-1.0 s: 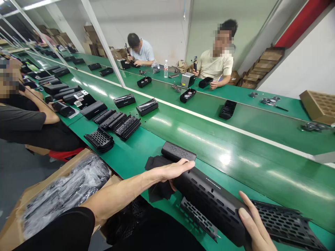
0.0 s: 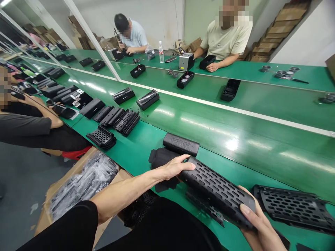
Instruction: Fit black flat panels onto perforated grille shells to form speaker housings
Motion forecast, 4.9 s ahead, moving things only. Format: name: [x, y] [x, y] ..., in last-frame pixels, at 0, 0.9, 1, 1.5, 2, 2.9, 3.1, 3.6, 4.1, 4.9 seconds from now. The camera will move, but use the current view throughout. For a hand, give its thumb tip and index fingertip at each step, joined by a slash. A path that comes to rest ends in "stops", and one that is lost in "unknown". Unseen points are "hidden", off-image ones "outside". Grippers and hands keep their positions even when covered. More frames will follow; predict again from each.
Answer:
black speaker housing with perforated grille: [217, 191] [225, 182] [224, 181] [236, 138] [249, 146] stops
thin black mesh sheet: hidden hidden hidden [168, 167] [167, 168] [205, 199] [204, 198] [206, 206] stops
left hand: [195, 166]/[194, 159] [194, 182]/[200, 150] [196, 180]/[201, 148] [165, 174]/[160, 176] [171, 185]/[166, 186] [189, 185]/[187, 182] [191, 188]/[188, 183] [191, 189]/[187, 187] [190, 182]/[187, 179] [188, 180]/[186, 177]
right hand: [245, 201]/[240, 187] [243, 206]/[245, 186] [243, 200]/[244, 185] [240, 140]/[252, 145] unknown

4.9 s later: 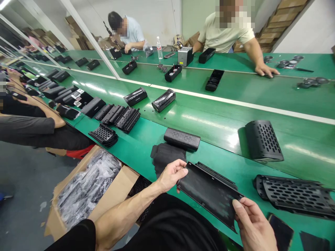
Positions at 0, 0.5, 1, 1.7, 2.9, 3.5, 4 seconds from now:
black perforated grille shell: [209, 194] [208, 189] [208, 187] [208, 189] [213, 190] [213, 188] [212, 182]
thin black mesh sheet: [209, 195] [208, 191] [209, 189] [208, 191] [213, 192] [213, 191] [212, 185]
left hand: [189, 171]/[187, 169] [187, 174]/[188, 169] [186, 175]/[187, 168] [189, 178]/[190, 170] [189, 178]/[191, 169] [188, 178]/[191, 167] [186, 172]/[190, 165]
right hand: [234, 200]/[237, 200] [233, 194]/[236, 196] [233, 191]/[235, 193] [220, 183]/[222, 176] [238, 196]/[241, 195] [239, 195]/[242, 192] [238, 187]/[239, 186]

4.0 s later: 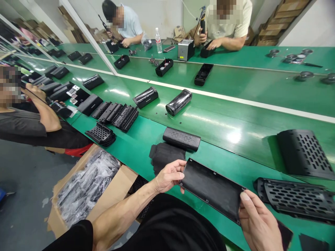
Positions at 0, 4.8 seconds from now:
black perforated grille shell: [213, 188] [257, 133]
left hand: [185, 176]/[190, 167] [182, 131]/[206, 113]

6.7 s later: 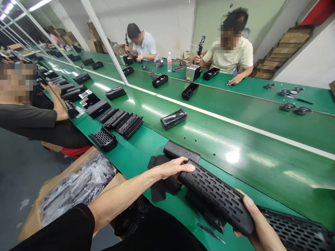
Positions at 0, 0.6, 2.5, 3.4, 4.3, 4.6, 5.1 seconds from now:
black perforated grille shell: [217, 195] [230, 169] [285, 171] stops
thin black mesh sheet: hidden hidden [169, 176] [168, 175] [180, 216] [193, 216] [205, 212]
black perforated grille shell: [205, 211] [205, 211] [205, 211] [205, 211] [205, 211] [205, 211] [210, 205]
left hand: [195, 167]/[192, 165] [200, 161]/[199, 152] [156, 192]/[155, 194] [162, 189]/[161, 183] [186, 207]/[185, 202] [186, 210]/[182, 203] [195, 191]/[191, 186]
right hand: [243, 195]/[235, 190] [244, 190]/[237, 184] [205, 186]/[206, 183] [169, 204]/[170, 204] [197, 211]/[197, 212] [209, 219]/[209, 219] [222, 213]/[230, 221]

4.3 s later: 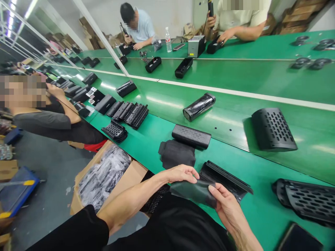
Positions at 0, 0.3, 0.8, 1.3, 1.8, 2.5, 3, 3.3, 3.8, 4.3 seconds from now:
thin black mesh sheet: [194, 192] [207, 192] [219, 189] [220, 185] [222, 183] [224, 185] [224, 184] [225, 184] [226, 185] [229, 186]
left hand: [198, 183]/[198, 180] [199, 186]/[195, 181] [207, 170]/[203, 166] [210, 164]/[202, 167] [209, 163]/[204, 160] [207, 168]/[206, 160] [206, 167]/[208, 161] [206, 168]/[209, 159] [203, 171]/[209, 158] [205, 175]/[210, 157]
right hand: [211, 186]/[211, 188] [223, 193]/[224, 194] [238, 189]/[248, 196] [237, 186]/[241, 193] [244, 186]/[254, 206] [250, 187]/[256, 207] [249, 188]/[254, 203] [251, 190]/[255, 205] [253, 191]/[257, 205] [257, 191]/[261, 204]

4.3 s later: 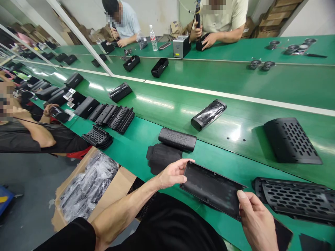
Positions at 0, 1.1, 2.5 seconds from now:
thin black mesh sheet: [213, 190] [212, 187] [211, 180]
black perforated grille shell: [214, 189] [213, 186] [211, 179]
left hand: [188, 182]/[194, 162] [186, 182]/[192, 161] [187, 172]/[192, 159]
right hand: [237, 192]/[241, 204] [241, 190]/[241, 197] [236, 182]/[236, 185]

